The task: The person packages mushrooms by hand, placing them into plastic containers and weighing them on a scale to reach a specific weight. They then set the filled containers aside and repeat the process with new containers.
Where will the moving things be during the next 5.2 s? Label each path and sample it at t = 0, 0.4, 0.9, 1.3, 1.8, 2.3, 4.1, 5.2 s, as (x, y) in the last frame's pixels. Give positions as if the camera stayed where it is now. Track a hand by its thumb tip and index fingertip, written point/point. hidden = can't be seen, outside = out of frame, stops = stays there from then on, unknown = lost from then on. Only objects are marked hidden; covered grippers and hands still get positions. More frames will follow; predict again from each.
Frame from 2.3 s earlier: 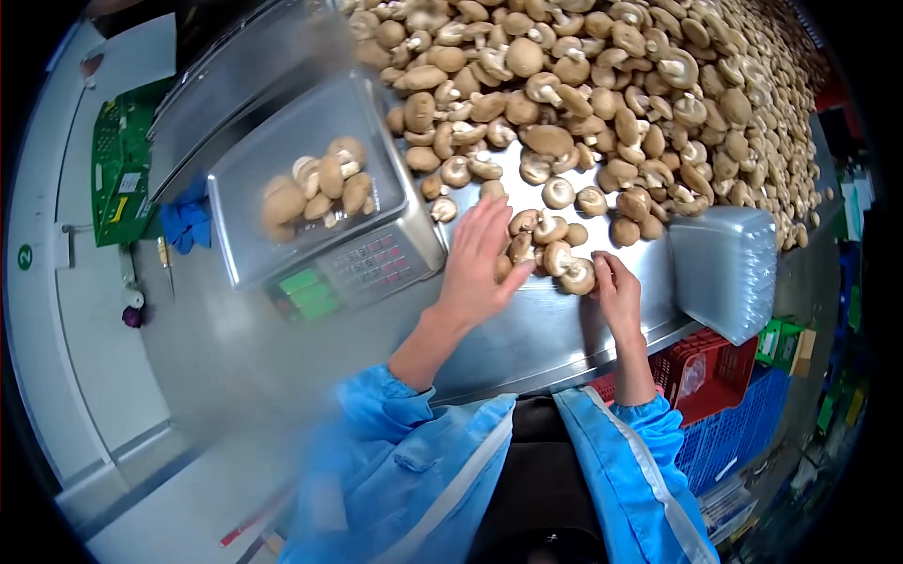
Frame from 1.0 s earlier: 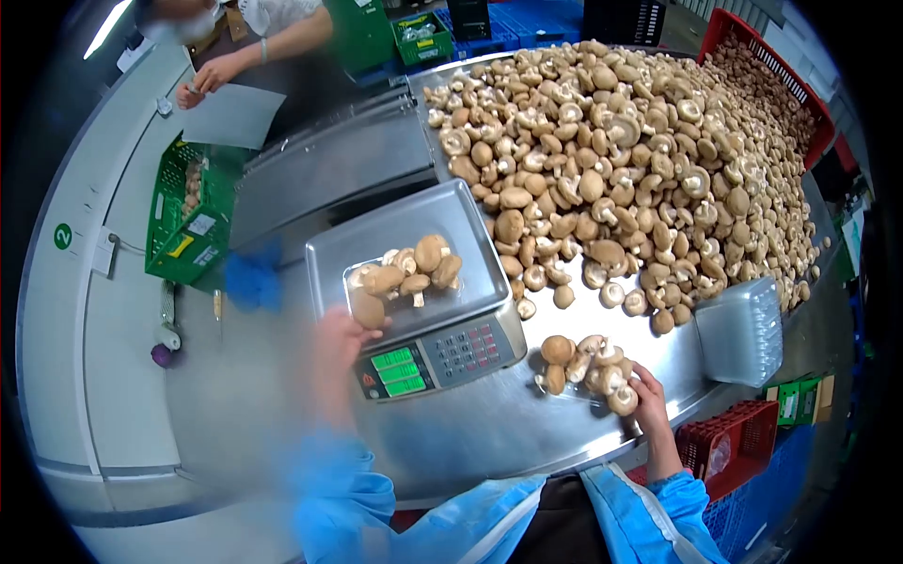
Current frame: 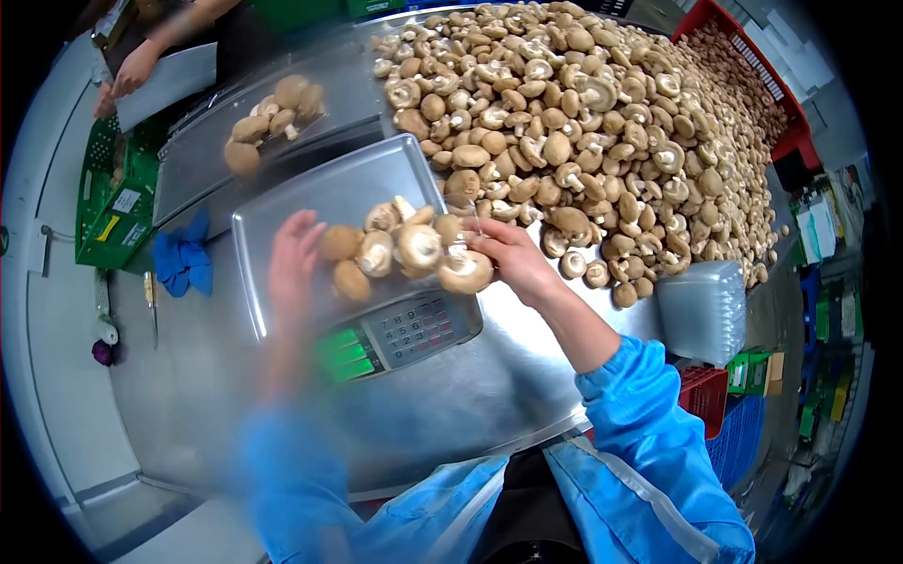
clear plastic mushroom tray: (404, 251) (373, 255) (365, 256) (370, 248) stops
left hand: (287, 235)/(302, 214) (300, 260)/(301, 230) (314, 236)/(314, 199) (365, 235)/(360, 206) (309, 291)/(289, 238) (528, 402)/(533, 374) (629, 324)/(617, 316) (583, 247)/(583, 246)
right hand: (472, 240)/(460, 226) (443, 238)/(442, 216) (410, 275)/(411, 216) (392, 220)/(382, 212) (568, 238)/(563, 220) (717, 314)/(750, 299) (675, 360)/(652, 343) (639, 269)/(630, 271)

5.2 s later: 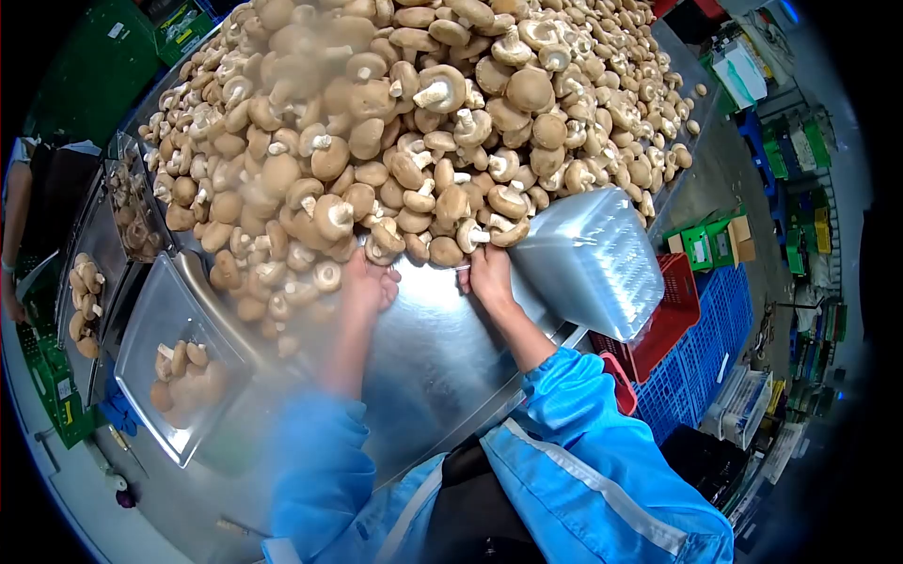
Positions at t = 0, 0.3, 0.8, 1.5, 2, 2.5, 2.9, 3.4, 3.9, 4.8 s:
clear plastic mushroom tray: (185, 381) (185, 381) (185, 381) (185, 381) (185, 381) (188, 380) (183, 404) (144, 456) (174, 464) (175, 466)
clear plastic mushroom tray: (427, 243) (428, 279) (396, 364) (386, 385) (390, 385) (388, 384) (391, 383) (397, 377) (404, 370) (366, 399)
left hand: (382, 255)/(384, 251) (382, 300)/(383, 300) (361, 400)/(356, 393) (401, 415)/(371, 384) (183, 448)/(166, 437) (183, 419)/(182, 408) (183, 437)/(179, 431) (173, 488)/(162, 474) (199, 487)/(195, 480) (329, 445)/(318, 428)
right hand: (473, 243)/(463, 249) (478, 283)/(474, 262) (450, 367)/(446, 340) (425, 392)/(429, 360) (453, 381)/(451, 359) (445, 383)/(441, 367) (444, 377)/(443, 361) (446, 366)/(444, 354) (446, 357)/(445, 348) (417, 373)/(414, 361)

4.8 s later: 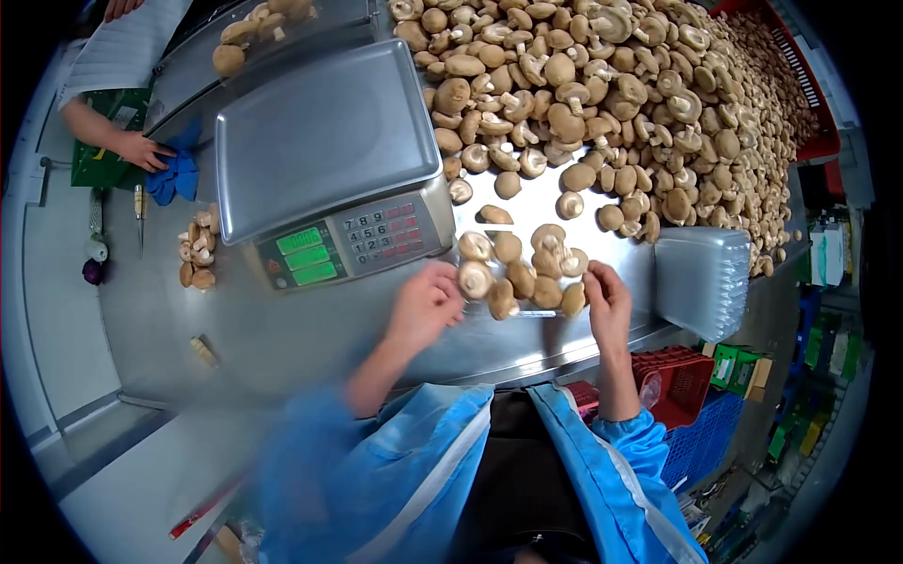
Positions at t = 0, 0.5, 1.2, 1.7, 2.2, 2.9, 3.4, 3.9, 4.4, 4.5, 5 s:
clear plastic mushroom tray: (522, 274) (335, 157) stops
clear plastic mushroom tray: hidden hidden hidden hidden hidden hidden (567, 258) (569, 279) (604, 232) (612, 202) (617, 195)
small brown mushroom: (570, 206) (570, 206) (549, 197) (426, 259) hidden hidden hidden hidden hidden hidden hidden
left hand: (457, 298)/(457, 276) (277, 199)/(275, 181) (428, 268)/(436, 253) (427, 265)/(426, 238) (528, 228)/(538, 189) (595, 265)/(598, 197) (450, 322)/(440, 285) (530, 292)/(524, 275) (574, 242)/(570, 233) (575, 207)/(573, 201) (578, 183)/(584, 182)
right hand: (585, 273)/(581, 264) (416, 147)/(406, 138) (539, 222)/(549, 189) (557, 268)/(583, 224) (713, 312)/(749, 290) (671, 323)/(704, 297) (583, 305)/(609, 278) (612, 294)/(615, 287) (642, 263)/(639, 252) (641, 234)/(638, 227) (643, 224)/(646, 210)

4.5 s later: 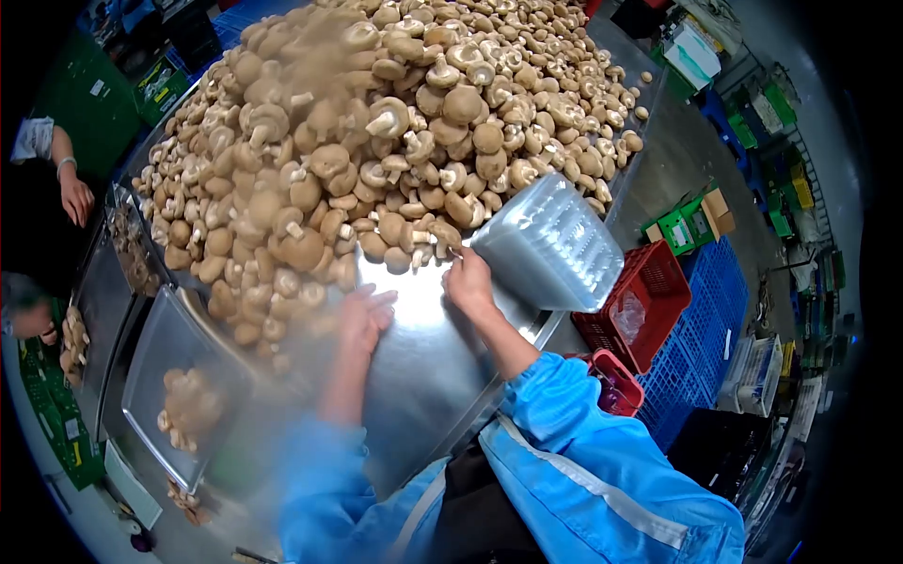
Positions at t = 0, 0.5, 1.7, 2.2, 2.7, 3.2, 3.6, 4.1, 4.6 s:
clear plastic mushroom tray: (405, 261) (403, 253) (391, 407) (391, 419) (391, 413) (393, 414) (394, 414) (398, 423) (404, 417)
left hand: (375, 297)/(376, 287) (361, 275)/(369, 266) (368, 450)/(354, 431) (386, 439)/(351, 411) (403, 423)/(364, 398) (396, 421)/(366, 397) (401, 424)/(365, 396) (388, 429)/(350, 392) (423, 433)/(402, 385)
right hand: (457, 260)/(452, 253) (449, 252)/(445, 234) (449, 396)/(441, 385) (412, 417)/(412, 378) (396, 391)/(393, 376) (401, 374)/(394, 362) (394, 396)/(388, 373) (431, 409)/(431, 366) (436, 438)/(426, 410)

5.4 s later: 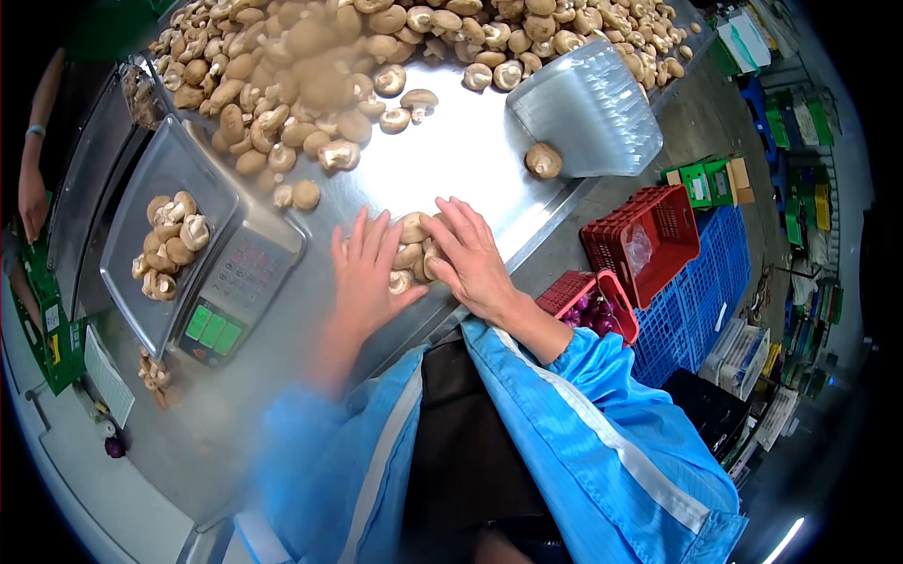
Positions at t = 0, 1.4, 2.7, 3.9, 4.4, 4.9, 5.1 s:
clear plastic mushroom tray: (412, 254) (220, 232) (158, 236) stops
clear plastic mushroom tray: hidden hidden hidden (371, 267) (397, 235) (358, 143) (345, 108)
left hand: (420, 290)/(398, 225) (197, 299)/(190, 285) (130, 309)/(125, 301) (329, 302)/(310, 285) (363, 266)/(343, 248) (325, 175)/(318, 162) (315, 128)/(315, 117)
right hand: (432, 260)/(428, 220) (275, 217)/(266, 193) (597, 115)/(627, 77) (423, 250)/(432, 213) (451, 197)/(442, 185) (408, 119)/(399, 121) (393, 80)/(390, 89)

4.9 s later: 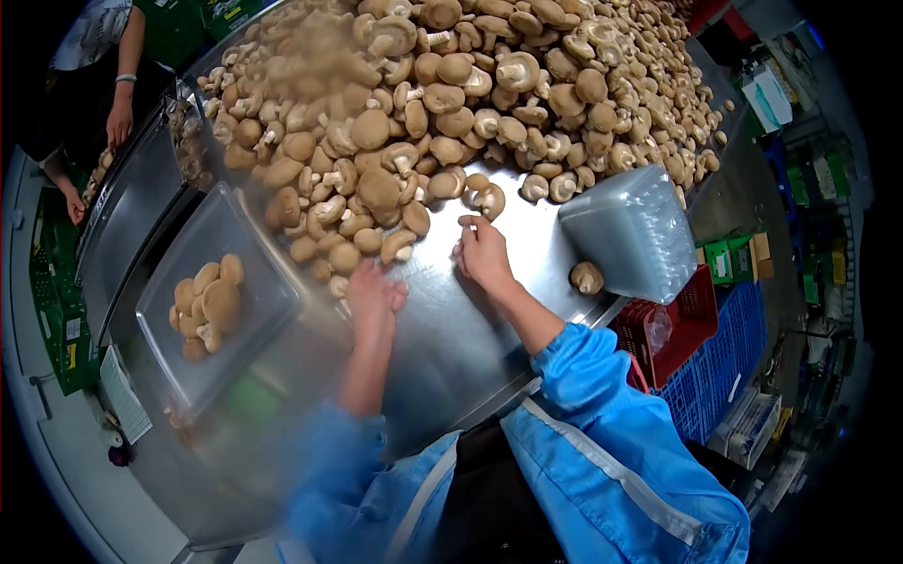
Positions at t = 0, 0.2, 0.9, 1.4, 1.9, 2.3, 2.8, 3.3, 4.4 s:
clear plastic mushroom tray: (416, 247) (405, 207) (431, 284) (410, 362) (426, 339) (437, 346) (445, 341) (438, 339) (427, 341)
left hand: (382, 276)/(374, 258) (373, 224)/(373, 211) (403, 304)/(387, 282) (386, 392)/(373, 366) (392, 368)/(364, 338) (391, 360)/(375, 336) (415, 362)/(411, 341) (424, 351)/(416, 319) (383, 373)/(375, 358)
right hand: (466, 230)/(457, 228) (453, 183)/(449, 191) (502, 275)/(496, 251) (471, 356)/(465, 337) (471, 361)/(467, 325) (482, 371)/(485, 334) (499, 353)/(505, 321) (444, 316)/(437, 287) (489, 319)/(487, 313)

